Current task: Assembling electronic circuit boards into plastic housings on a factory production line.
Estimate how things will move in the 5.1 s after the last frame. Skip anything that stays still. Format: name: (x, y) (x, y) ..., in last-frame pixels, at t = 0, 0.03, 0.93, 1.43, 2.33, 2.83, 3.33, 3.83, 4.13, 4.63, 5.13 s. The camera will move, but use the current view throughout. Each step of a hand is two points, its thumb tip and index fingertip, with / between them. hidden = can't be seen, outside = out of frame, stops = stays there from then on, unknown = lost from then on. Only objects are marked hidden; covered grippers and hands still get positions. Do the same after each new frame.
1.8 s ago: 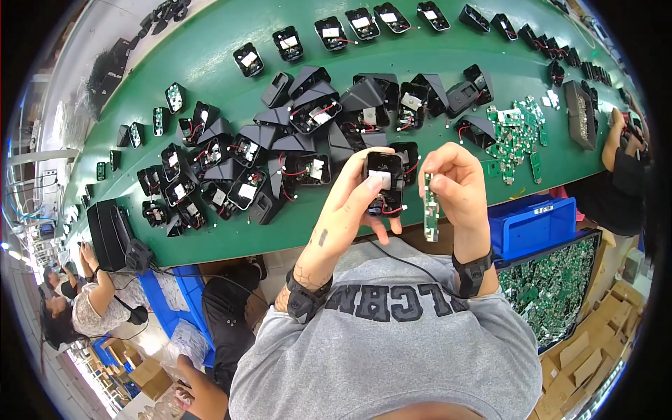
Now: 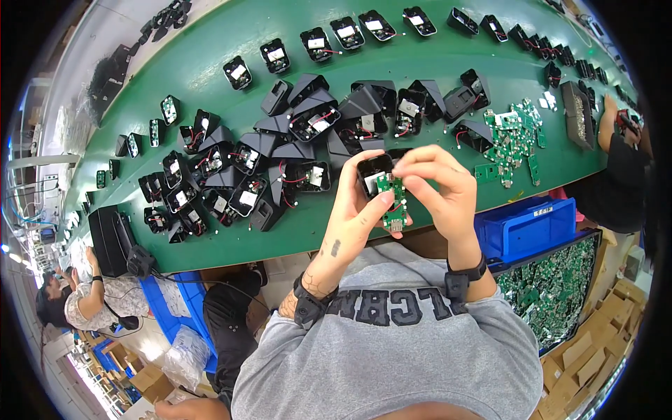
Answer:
black plastic housing: (376, 178) (375, 177) (344, 188) (346, 206) (367, 218) (364, 223) (350, 215) (377, 181) (368, 175) (382, 174) (384, 178)
green circuit board: (393, 202) (392, 200) (374, 163) (379, 169) (395, 179) (396, 183) (387, 185) (405, 169) (388, 173) (387, 171) (385, 177)
left hand: (392, 193)/(377, 154) (391, 192)/(373, 152) (374, 175)/(337, 159) (380, 183)/(340, 186) (390, 194)/(365, 201) (393, 200)/(363, 202) (385, 197)/(353, 188) (392, 204)/(384, 152) (370, 178)/(367, 142) (390, 188)/(368, 144) (394, 198)/(372, 145)
right hand: (398, 188)/(398, 171) (400, 194)/(401, 175) (396, 179)/(399, 169) (388, 185)/(390, 177) (395, 190)/(397, 190) (394, 195)/(390, 169) (392, 192)/(392, 175) (411, 169)/(410, 164) (397, 177)/(405, 159) (399, 183)/(407, 169) (401, 188)/(410, 173)

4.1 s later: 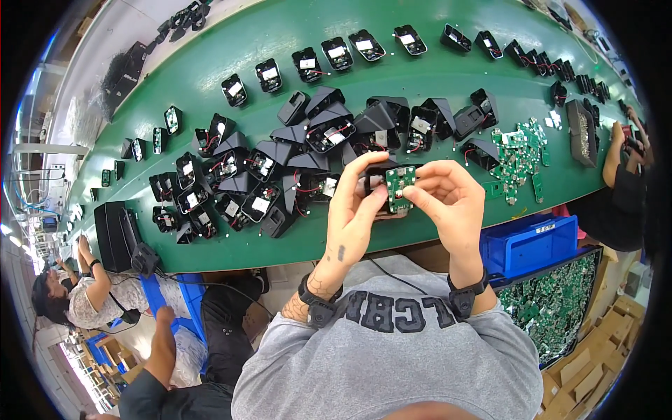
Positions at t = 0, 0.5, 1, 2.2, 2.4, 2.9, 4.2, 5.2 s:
black plastic housing: (382, 189) (395, 188) (396, 192) (205, 108) (180, 113) (173, 129) stops
green circuit board: (400, 188) (400, 186) (397, 191) (206, 104) (181, 112) (172, 129) stops
black plastic housing: (234, 90) (234, 90) (234, 90) (234, 90) (234, 90) (222, 87) (396, 187) (378, 193)
green circuit board: hidden hidden hidden hidden hidden (507, 159) (413, 196) (403, 171)
left hand: (383, 192)/(381, 157) (401, 203)/(382, 159) (405, 212)/(386, 160) (200, 121)/(183, 105) (188, 112)/(176, 102) (231, 96)/(216, 91) (402, 197)/(403, 159) (406, 192)/(383, 152)
right hand: (408, 192)/(417, 175) (410, 198)/(418, 185) (411, 203)/(421, 188) (533, 140)/(538, 135) (519, 143)/(531, 138) (510, 147)/(511, 131) (429, 181)/(428, 161) (423, 191)/(425, 180)

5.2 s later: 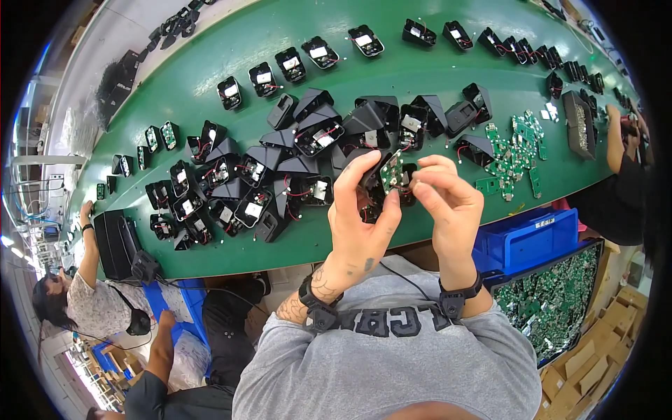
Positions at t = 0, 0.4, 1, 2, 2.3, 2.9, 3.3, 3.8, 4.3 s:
black plastic housing: (370, 194) (370, 182) (378, 193) (390, 190) (392, 194) (403, 199) (371, 168) (179, 126) (171, 135)
green circuit board: (392, 172) (399, 174) (405, 183) (398, 198) (396, 196) (402, 198) (371, 169) (180, 123) (171, 134)
black plastic housing: (229, 93) (229, 93) (229, 93) (229, 93) (229, 93) (229, 93) (229, 93) (229, 93) (204, 107)
green circuit board: hidden hidden hidden hidden hidden hidden hidden (522, 126) (557, 120)
left hand: (395, 193)/(368, 154) (392, 194)/(384, 170) (389, 207)/(398, 187) (388, 198)/(389, 159) (402, 219)/(384, 159) (399, 216)/(392, 166) (351, 178)/(334, 137) (186, 130)/(175, 120) (222, 103)/(217, 91)
right hand: (413, 192)/(414, 180) (396, 196)/(396, 192) (406, 198)/(403, 199) (403, 195)/(412, 176) (404, 196)/(414, 172) (407, 199)/(401, 161) (423, 175)/(420, 139) (521, 131)/(533, 126) (555, 135)/(555, 130)

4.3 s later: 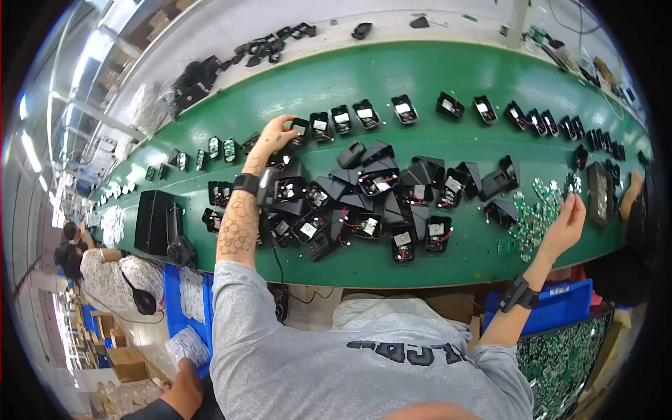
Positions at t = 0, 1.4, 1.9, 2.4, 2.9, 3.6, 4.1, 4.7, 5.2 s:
black plastic housing: (298, 131) (417, 228) (424, 232) (413, 225) (411, 231) (410, 240) (409, 252) (412, 228) (424, 220)
green circuit board: (573, 185) (425, 254) (433, 241) (427, 224) (429, 223) (430, 230) (425, 243) (427, 239) (428, 246)
left hand: (293, 134)/(291, 122) (416, 240)/(422, 214) (430, 258)/(428, 216) (430, 247)/(413, 206) (427, 241)/(409, 212) (429, 248)/(412, 225) (424, 260)/(412, 235) (418, 250)/(417, 211) (419, 234)/(426, 199)
right hand: (570, 199)/(571, 194) (437, 244)/(430, 229) (446, 241)/(448, 225) (440, 239)/(448, 224) (428, 244)/(429, 238) (427, 245)/(425, 244) (424, 254)/(426, 238) (435, 240)/(436, 235) (437, 243)/(435, 239)

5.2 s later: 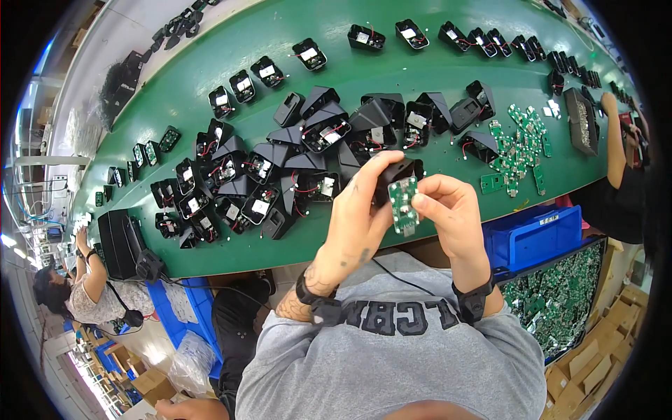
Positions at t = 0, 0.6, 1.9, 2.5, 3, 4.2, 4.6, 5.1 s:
black plastic housing: (395, 181) (399, 195) (151, 137) (178, 122) hidden (163, 135) stops
green circuit board: (404, 206) (399, 196) (153, 136) (179, 121) hidden (163, 134) stops
black plastic housing: (309, 55) (309, 55) (309, 55) (309, 55) (309, 55) (284, 85) (247, 107) (212, 155)
black plastic housing: (366, 38) (366, 38) (366, 38) (366, 38) (366, 38) (320, 54) (296, 65) (340, 97)
black plastic housing: (412, 35) (412, 35) (412, 35) (412, 35) (412, 35) (340, 57) (327, 67) (318, 85)
left hand: (390, 191)/(392, 150) (402, 217)/(394, 167) (175, 117)/(174, 107) (188, 110)/(185, 114) (205, 93)/(192, 93) (321, 80)/(317, 41) (304, 83)/(309, 54) (270, 135)/(285, 105)
right hand: (414, 202)/(412, 196) (412, 198)/(416, 164) (429, 137)/(414, 75) (391, 58)/(371, 12) outside (322, 74)/(326, 42) (329, 87)/(320, 55) (330, 97)/(309, 72)

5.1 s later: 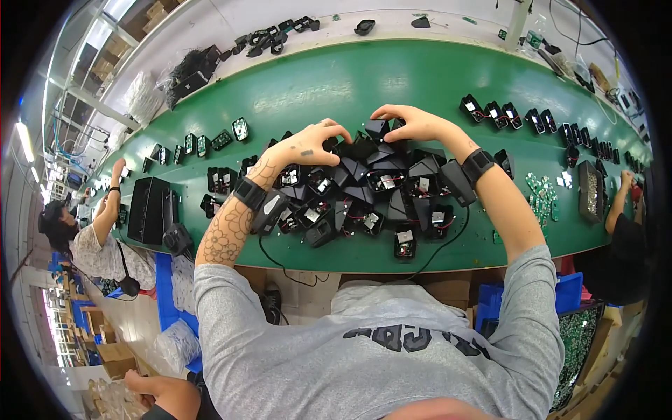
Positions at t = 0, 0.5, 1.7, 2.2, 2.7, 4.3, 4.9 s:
black plastic housing: (379, 129) (386, 139) (447, 143) stops
black plastic housing: (472, 108) (472, 108) (472, 108) (476, 101) (477, 197) (502, 224) (489, 233)
left hand: (332, 160)/(348, 139) (334, 169)/(346, 145) (354, 153)/(360, 137) (336, 187)/(341, 148) (397, 209)/(385, 164) (480, 231)/(478, 214) (485, 256)/(481, 221)
right hand: (385, 141)/(372, 118) (394, 151)/(375, 131) (418, 135)/(426, 131) (450, 110)/(461, 90) (409, 217)/(418, 188) (522, 253)/(511, 243) (508, 263)/(499, 252)

